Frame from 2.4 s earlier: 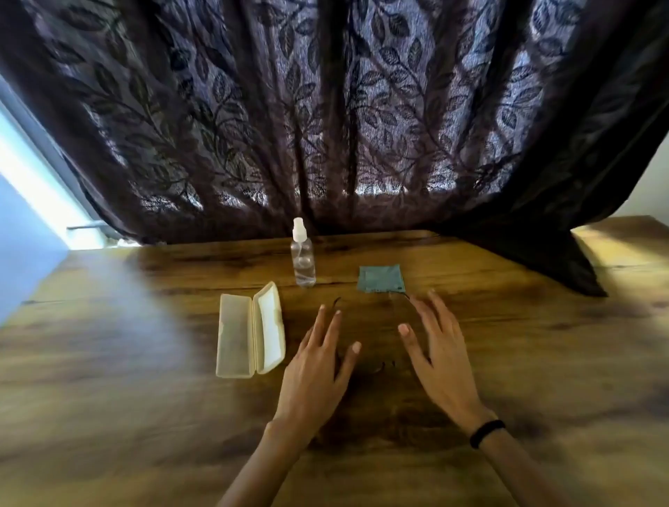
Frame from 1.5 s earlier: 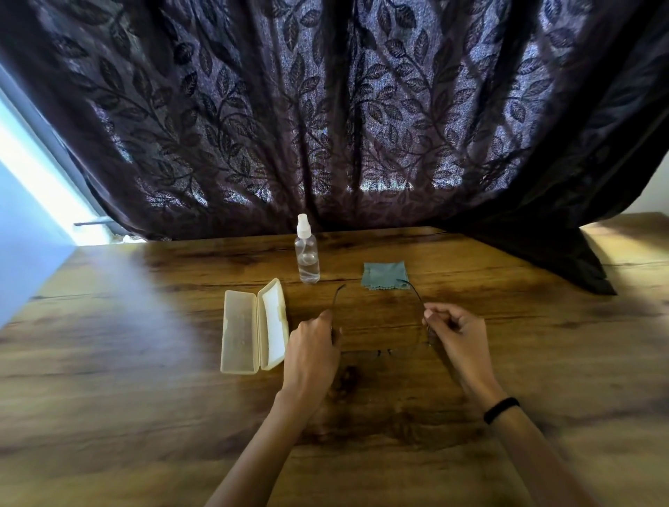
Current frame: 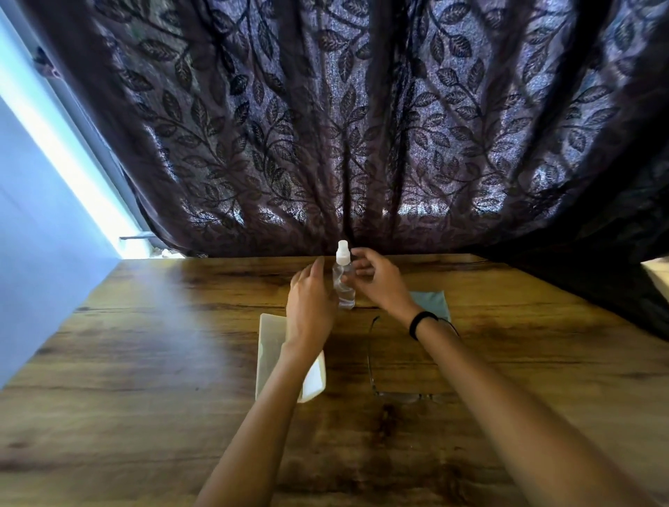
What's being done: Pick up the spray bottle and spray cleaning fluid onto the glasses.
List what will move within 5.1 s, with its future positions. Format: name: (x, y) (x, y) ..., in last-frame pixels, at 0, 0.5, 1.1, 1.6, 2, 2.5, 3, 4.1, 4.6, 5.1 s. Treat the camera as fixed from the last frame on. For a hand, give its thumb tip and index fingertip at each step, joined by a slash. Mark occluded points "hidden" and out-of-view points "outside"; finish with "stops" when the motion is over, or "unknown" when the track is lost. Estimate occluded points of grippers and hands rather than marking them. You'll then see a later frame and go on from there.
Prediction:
thin-framed eyeglasses: (423, 394) (423, 394) (423, 394) (427, 396) (415, 355) (412, 241) (398, 215) (398, 219) stops
clear spray bottle with white nozzle: (344, 278) (350, 273) (519, 322) (548, 375) (549, 380) (525, 340) (473, 305) (512, 256) (537, 255) (521, 333)
left hand: (331, 289)/(323, 259) (333, 287)/(340, 261) (373, 379)/(389, 363) (362, 393)/(384, 385) (364, 357)/(382, 340) (357, 270)/(362, 255) (344, 237)/(345, 222) (339, 243)/(343, 226) stops
right hand: (338, 276)/(350, 251) (337, 282)/(348, 267) (512, 284)/(524, 283) (540, 337)/(550, 336) (540, 345)/(552, 337) (486, 300)/(529, 244) (423, 271)/(436, 210) (469, 226)/(502, 171) (496, 226)/(556, 174) (489, 316)/(515, 307)

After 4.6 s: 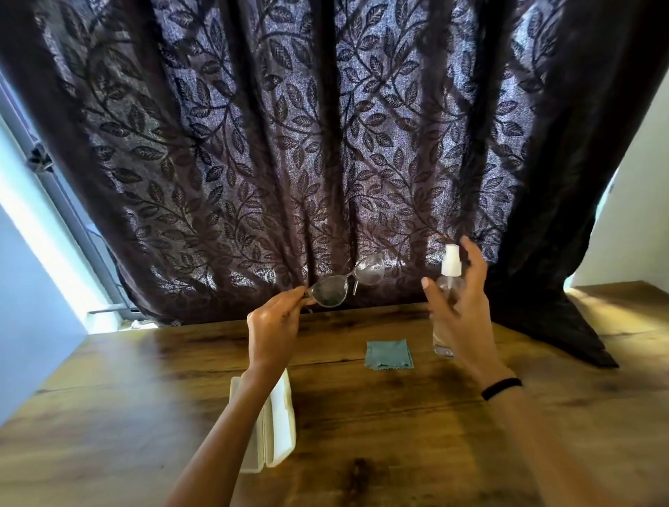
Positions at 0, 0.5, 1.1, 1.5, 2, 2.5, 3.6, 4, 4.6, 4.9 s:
thin-framed eyeglasses: (350, 278) (354, 280) (352, 280) (320, 265) (333, 306) (335, 311) (334, 297) (342, 298) stops
clear spray bottle with white nozzle: (447, 300) (462, 369) (458, 372) (458, 372) (458, 372) (458, 372) (448, 361) (370, 334) (398, 313) (410, 308)
left hand: (302, 301)/(305, 287) (304, 304)/(303, 288) (293, 297)/(293, 281) (285, 299)/(280, 279) (271, 297)/(277, 287) (320, 302)/(320, 300) (298, 304)/(295, 295) (304, 305)/(301, 295) (300, 307)/(297, 296) (304, 307)/(302, 296)
right hand: (425, 278)/(458, 236) (439, 357)/(461, 347) (409, 280)/(412, 262) (379, 291)/(377, 283) (384, 262)/(377, 263) (368, 275)/(366, 269) (431, 344)/(450, 304) (351, 334)/(351, 287) (380, 304)/(383, 265) (395, 298)/(396, 262)

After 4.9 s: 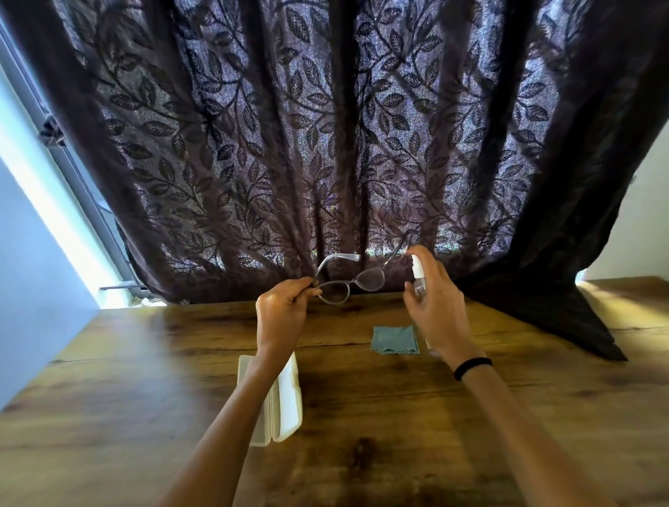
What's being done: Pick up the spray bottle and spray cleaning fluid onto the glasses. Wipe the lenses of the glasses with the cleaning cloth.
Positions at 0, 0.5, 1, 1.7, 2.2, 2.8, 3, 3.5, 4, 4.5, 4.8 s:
thin-framed eyeglasses: (352, 283) (352, 288) (354, 293) (351, 287) (347, 287) (347, 281) (362, 272) (354, 268) (360, 265) (366, 262) (353, 270)
clear spray bottle with white nozzle: (421, 293) (473, 330) (482, 353) stops
teal cleaning cloth: (395, 340) (395, 340) (395, 340) (395, 340) (389, 341) (359, 284) (338, 278) (340, 286) (339, 277) stops
left hand: (314, 289)/(312, 277) (315, 294)/(311, 283) (315, 299)/(312, 288) (313, 294)/(310, 283) (310, 293)/(307, 284) (321, 289)/(318, 279) (315, 287)/(319, 277) (316, 285)/(319, 275) (309, 274)/(311, 263) (313, 272)/(314, 261) (305, 273)/(306, 262)
right hand: (405, 283)/(408, 247) (449, 314)/(478, 292) (452, 341)/(490, 319) (400, 318)/(396, 304) (387, 336)/(391, 336) (364, 282)/(359, 261) (335, 294)/(327, 275) (345, 304)/(346, 286) (342, 295)/(328, 286) (336, 295)/(324, 269) (357, 298)/(331, 286)

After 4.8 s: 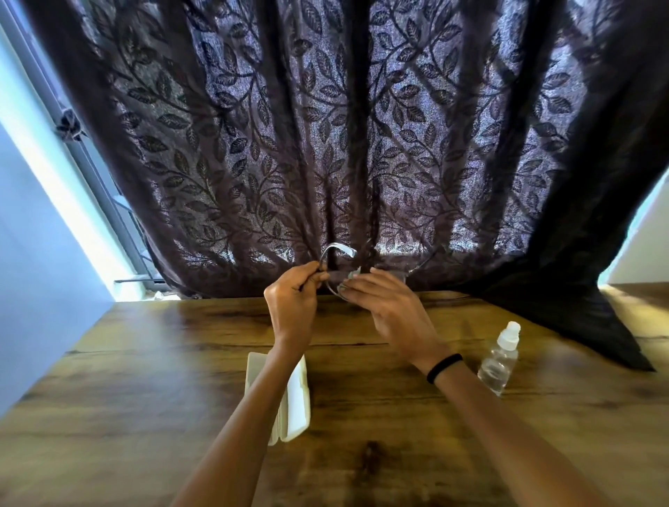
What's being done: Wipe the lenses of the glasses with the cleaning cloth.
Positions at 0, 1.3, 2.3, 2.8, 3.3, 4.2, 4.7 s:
thin-framed eyeglasses: (364, 270) (377, 274) (374, 262) (373, 264) (375, 260) (364, 259) (357, 265)
teal cleaning cloth: (352, 280) (398, 269) (409, 260) (401, 253) (408, 254) (426, 269) (424, 364)
left hand: (315, 272)/(316, 261) (329, 278)/(329, 267) (326, 273)/(326, 262) (325, 274)/(325, 262) (328, 271)/(327, 258) (318, 270)/(312, 256) (313, 274)/(309, 264)
right hand: (368, 299)/(342, 286) (388, 279)/(402, 257) (388, 269)/(400, 245) (388, 268)/(380, 253) (382, 268)/(394, 233) (420, 269)/(421, 248) (416, 357)/(412, 342)

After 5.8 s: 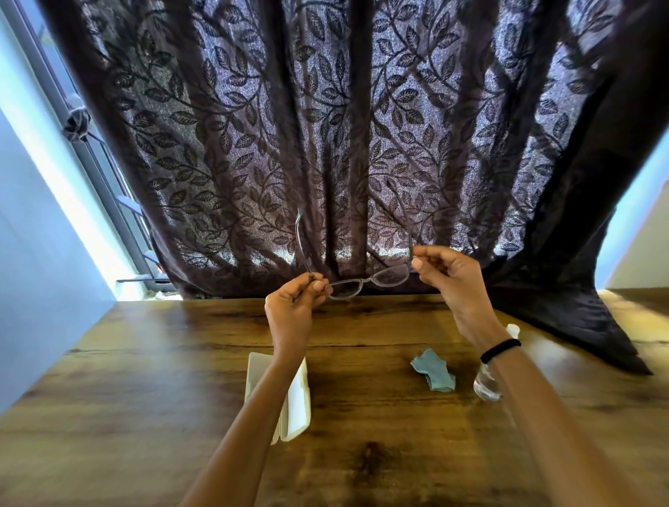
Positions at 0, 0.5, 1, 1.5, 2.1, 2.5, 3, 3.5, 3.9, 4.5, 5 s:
thin-framed eyeglasses: (367, 281) (367, 279) (374, 287) (367, 272) (372, 265) (368, 264) (379, 253) (380, 250) (372, 247) (375, 245) (379, 248)
teal cleaning cloth: (434, 371) (434, 371) (434, 371) (434, 371) (429, 368) (409, 345) (343, 267) (353, 263) (355, 260) (342, 262) (348, 263)
left hand: (318, 283)/(323, 273) (326, 281)/(285, 262) (361, 272)/(382, 250) (347, 273)/(358, 257) (326, 279)/(327, 266) (314, 279)/(320, 268) (320, 281)/(327, 269) (320, 274)/(328, 261) (316, 272)/(323, 258) (313, 273)/(324, 255) (320, 274)/(332, 260)
right hand: (411, 264)/(412, 249) (403, 246)/(403, 242) (385, 269)/(388, 256) (383, 264)/(383, 239) (419, 361)/(431, 352) (416, 333)/(413, 324) (350, 284)/(347, 262) (358, 276)/(353, 256) (363, 270)/(358, 251) (348, 276)/(340, 257) (353, 275)/(345, 255)

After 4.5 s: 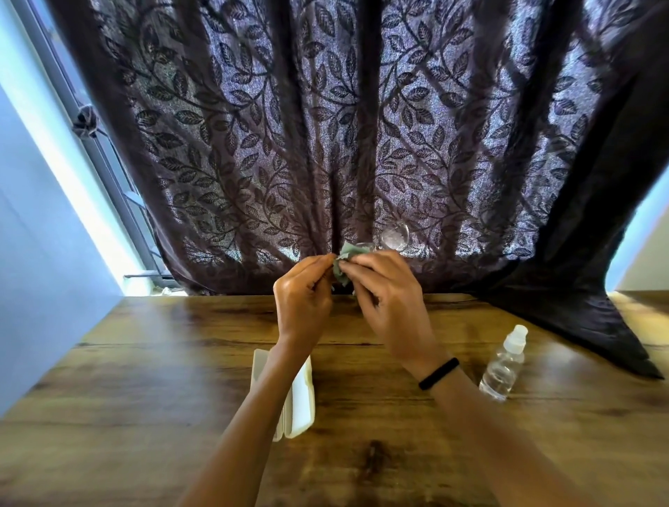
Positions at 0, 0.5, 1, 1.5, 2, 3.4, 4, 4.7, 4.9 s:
thin-framed eyeglasses: (382, 244) (385, 247) (373, 259) (375, 267) (374, 274) (375, 272) (375, 269) (371, 257) (361, 256)
teal cleaning cloth: (348, 260) (354, 261) (405, 257) (403, 256) (395, 270) (388, 268) (397, 272) (357, 302) (416, 287)
left hand: (319, 270)/(330, 253) (326, 272)/(337, 258) (324, 275)/(331, 263) (327, 287)/(326, 269) (329, 290)/(326, 272) (333, 288)/(336, 271) (330, 287)/(328, 266) (320, 286)/(315, 262) (315, 278)/(311, 260)
right hand: (354, 274)/(346, 255) (359, 274)/(351, 254) (421, 246)/(419, 227) (414, 256)/(405, 245) (407, 270)/(396, 255) (395, 266)/(391, 251) (405, 272)/(400, 257) (357, 299)/(350, 285) (428, 278)/(429, 264)

